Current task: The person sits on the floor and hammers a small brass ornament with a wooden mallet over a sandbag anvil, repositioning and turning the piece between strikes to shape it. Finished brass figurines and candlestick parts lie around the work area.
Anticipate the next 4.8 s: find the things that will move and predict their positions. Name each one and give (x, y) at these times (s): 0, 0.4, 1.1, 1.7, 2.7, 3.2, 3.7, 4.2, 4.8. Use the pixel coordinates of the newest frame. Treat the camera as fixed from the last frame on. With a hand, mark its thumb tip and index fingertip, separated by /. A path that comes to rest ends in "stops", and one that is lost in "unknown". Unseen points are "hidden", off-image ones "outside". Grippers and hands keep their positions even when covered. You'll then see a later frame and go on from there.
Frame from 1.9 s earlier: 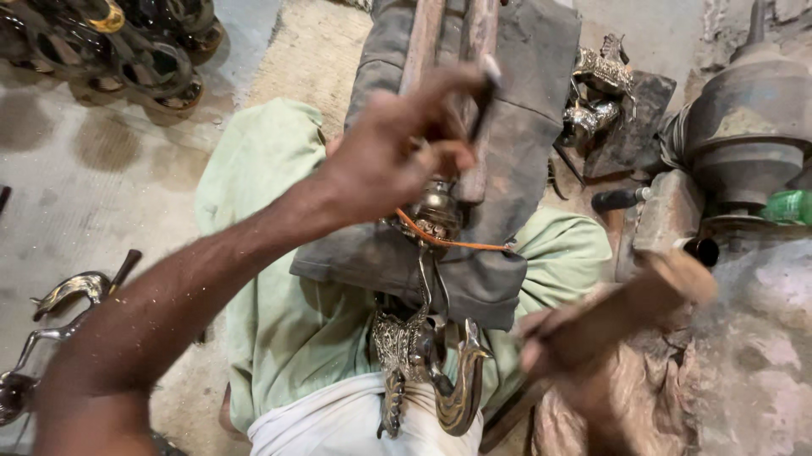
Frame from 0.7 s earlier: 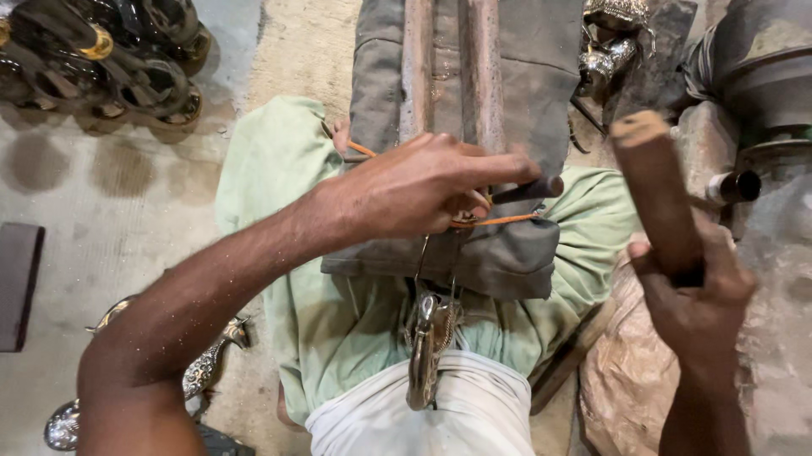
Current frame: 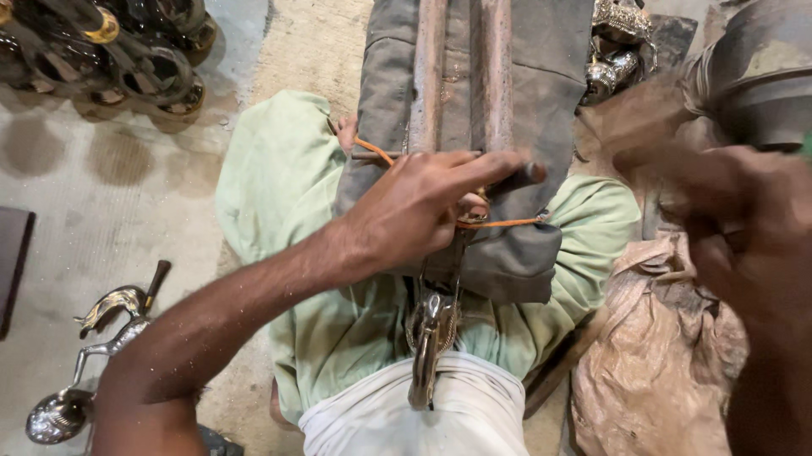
wooden mallet stick: (666, 146) (680, 192) (668, 162) (636, 26) (595, 47) (587, 140) (583, 218) (652, 196) (665, 165)
small dark metal chisel: (510, 182) (516, 197) (454, 162) (430, 167) (423, 178) (424, 187) (489, 191) (567, 196) (538, 185)
left hand: (442, 198)/(529, 159) (456, 204)/(528, 172) (445, 191)/(459, 133) (446, 194)/(425, 142) (436, 193)/(424, 167) (429, 198)/(430, 171) (415, 198)/(444, 158) (519, 210)/(579, 180) (471, 208)/(555, 158)
right hand: (682, 212)/(722, 198) (713, 200)/(734, 174) (660, 205)/(710, 176) (704, 87)/(678, 37) (686, 117)/(708, 39) (711, 146)/(710, 98) (681, 255)/(713, 200) (630, 241)/(667, 237) (687, 220)/(713, 205)

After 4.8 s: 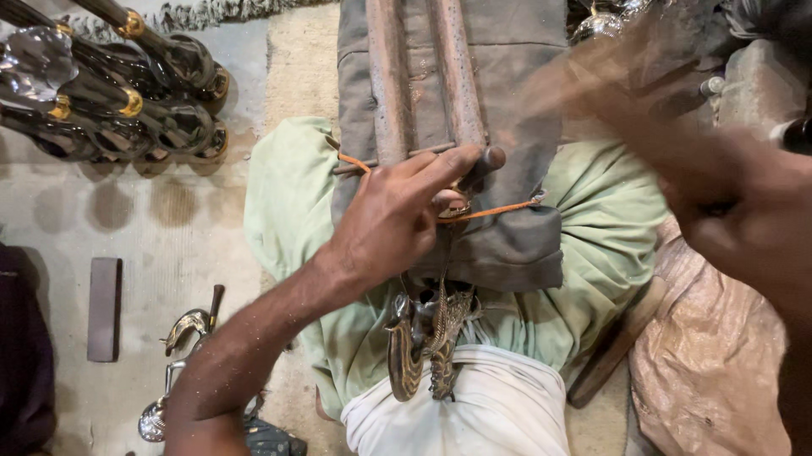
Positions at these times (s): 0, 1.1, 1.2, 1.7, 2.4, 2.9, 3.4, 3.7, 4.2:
wooden mallet stick: (634, 120) (619, 227) (633, 183) (585, 94) (506, 114) (511, 111) (503, 130) (493, 162) (548, 197)
small dark metal chisel: (477, 171) (458, 175) (456, 175) (424, 177) (400, 195) (401, 197) hidden hidden hidden
left hand: (422, 203)/(480, 143) (444, 200)/(516, 211) (418, 187)/(480, 154) (400, 201)/(418, 152) (416, 203)/(401, 181) (410, 204)/(401, 177) (410, 206)/(402, 182) (390, 220)/(398, 200) (392, 221)/(412, 178)
right hand: (667, 176)/(696, 154) (614, 239)/(642, 231) (609, 230)/(652, 223) (659, 140)/(667, 116) (640, 78)/(584, 39) (658, 83)/(611, 33) (650, 100)/(616, 50) (657, 131)/(621, 76) (690, 195)/(668, 145)

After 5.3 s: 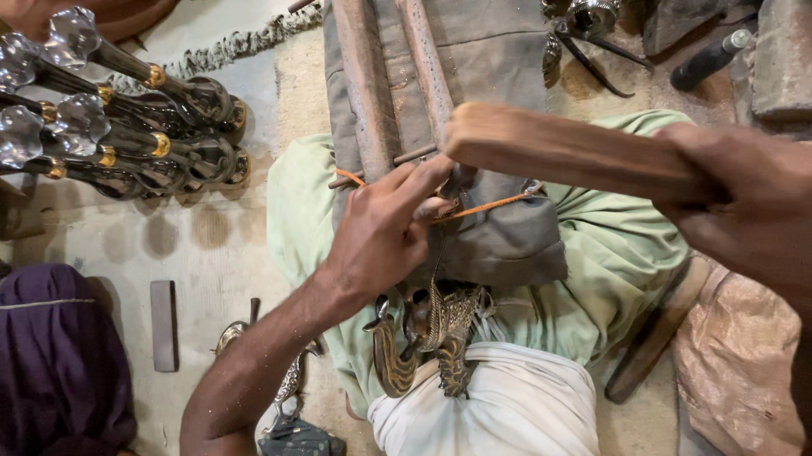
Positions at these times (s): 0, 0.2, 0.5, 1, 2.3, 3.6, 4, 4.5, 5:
wooden mallet stick: (590, 158) (596, 163) (673, 169) (597, 234) (468, 82) (543, 147) (559, 124) (562, 130) (569, 174)
small dark metal chisel: (457, 181) (454, 178) (476, 177) (506, 202) (384, 197) hidden hidden hidden hidden
left hand: (409, 217)/(454, 151) (406, 216)/(452, 151) (423, 214)/(473, 156) (444, 222)/(500, 200) (396, 207)/(376, 181) (402, 211)/(411, 184) (416, 205)/(416, 175) (415, 209)/(421, 183) (385, 235)/(417, 188)
right hand: (644, 194)/(654, 145) (648, 204)/(658, 154) (628, 228)/(663, 188) (598, 257)/(631, 241) (637, 78)/(609, 19) (693, 142)/(653, 77) (694, 108)/(670, 51) (725, 115)/(698, 70) (685, 168)/(669, 106)

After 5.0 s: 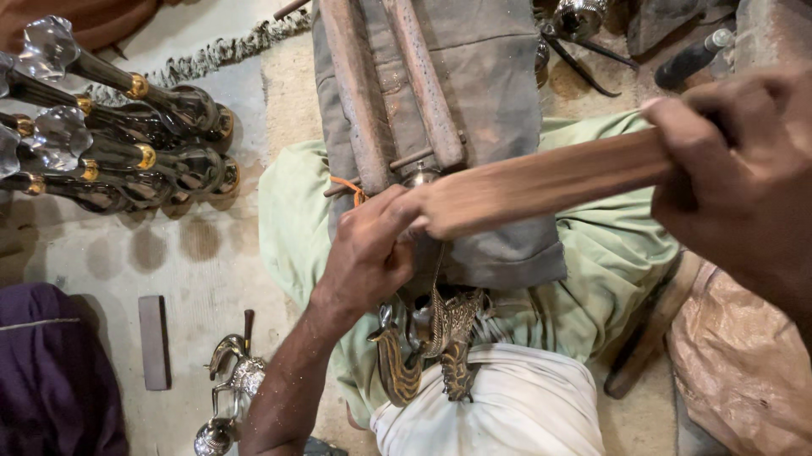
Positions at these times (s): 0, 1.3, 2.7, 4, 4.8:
wooden mallet stick: (565, 177) (610, 200) (603, 131) (665, 147) (664, 183)
small dark metal chisel: hidden (475, 180) hidden (483, 181) (492, 187)
left hand: (395, 240)/(426, 195) (424, 220)/(477, 168) (420, 226)/(451, 182) (433, 221)/(484, 157) (441, 221)/(493, 161)
right hand: (669, 169)/(653, 115) (607, 227)/(640, 191) (677, 95)/(675, 78) (623, 198)/(666, 151) (622, 225)/(666, 164)

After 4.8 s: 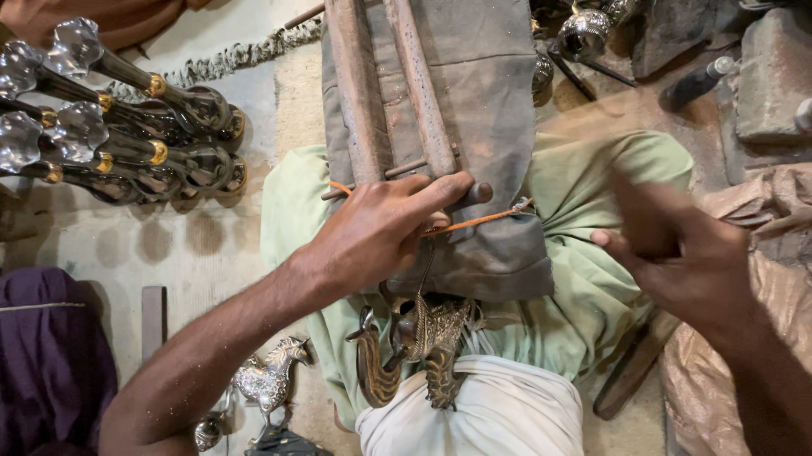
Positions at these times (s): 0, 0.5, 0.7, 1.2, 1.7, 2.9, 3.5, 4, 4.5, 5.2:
wooden mallet stick: (641, 203) (606, 199) (608, 195) (571, 198) (609, 171) (618, 175) (632, 167) (635, 160) (608, 148) (594, 143)
small dark metal chisel: (469, 198) (469, 194) (470, 190) (463, 183) (437, 187) (440, 196) (447, 191) (435, 180) (419, 192) (409, 194)
left hand: (421, 227)/(470, 173) (431, 221)/(477, 174) (443, 220)/(481, 172) (420, 207)/(471, 169) (396, 220)/(441, 161) (416, 225)/(450, 177) (410, 213)/(455, 163) (418, 209)/(451, 161) (383, 216)/(417, 168) (384, 218)/(409, 165)
right hand: (600, 242)/(643, 184) (607, 251)/(646, 195) (607, 248)/(646, 189) (597, 247)/(609, 193) (620, 212)/(651, 157) (620, 226)/(671, 173) (634, 224)/(687, 185) (634, 218)/(691, 168) (631, 192)/(669, 140) (665, 159)/(688, 126)

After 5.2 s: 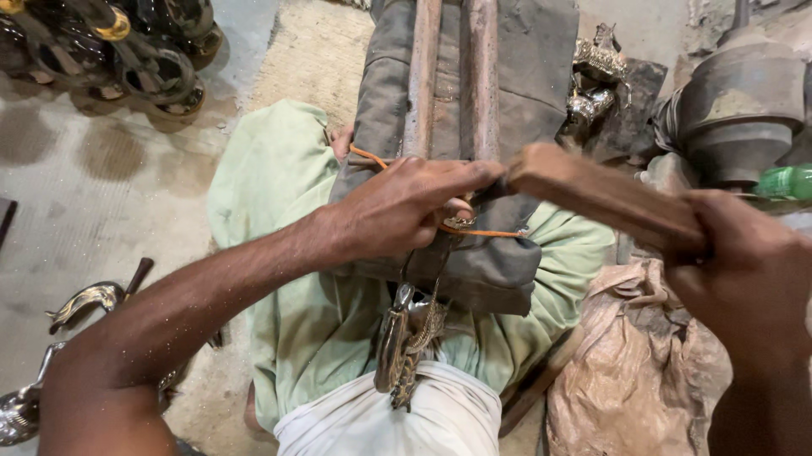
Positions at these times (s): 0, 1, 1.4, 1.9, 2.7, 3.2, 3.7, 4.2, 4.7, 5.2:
wooden mallet stick: (615, 203) (709, 192) (655, 205) (635, 172) (785, 51) (624, 149) (705, 132) (642, 151) (533, 366) (533, 366)
small dark metal chisel: (490, 191) (509, 192) (515, 190) (499, 178) (477, 172) (482, 174) (490, 174) (496, 165) (379, 230) (433, 297)
engraved metal horse figurine with round base: (412, 326) (412, 326) (412, 326) (412, 326) (412, 326) (412, 326) (412, 326) (412, 326) (412, 326) (434, 342)
left hand: (444, 205)/(510, 166) (471, 211)/(532, 171) (466, 205)/(526, 168) (466, 203)/(517, 156) (448, 193)/(491, 145) (453, 197)/(498, 161) (461, 199)/(510, 152) (466, 182)/(511, 172) (387, 250)/(404, 246) (442, 335)/(449, 334)
right hand: (663, 229)/(687, 212) (662, 231)/(696, 226) (667, 236)/(692, 222) (702, 190)/(711, 154) (707, 153)/(767, 128) (740, 156)/(746, 138) (717, 170)/(769, 150) (723, 193)/(734, 164) (572, 254)/(578, 242) (485, 97)/(483, 71)

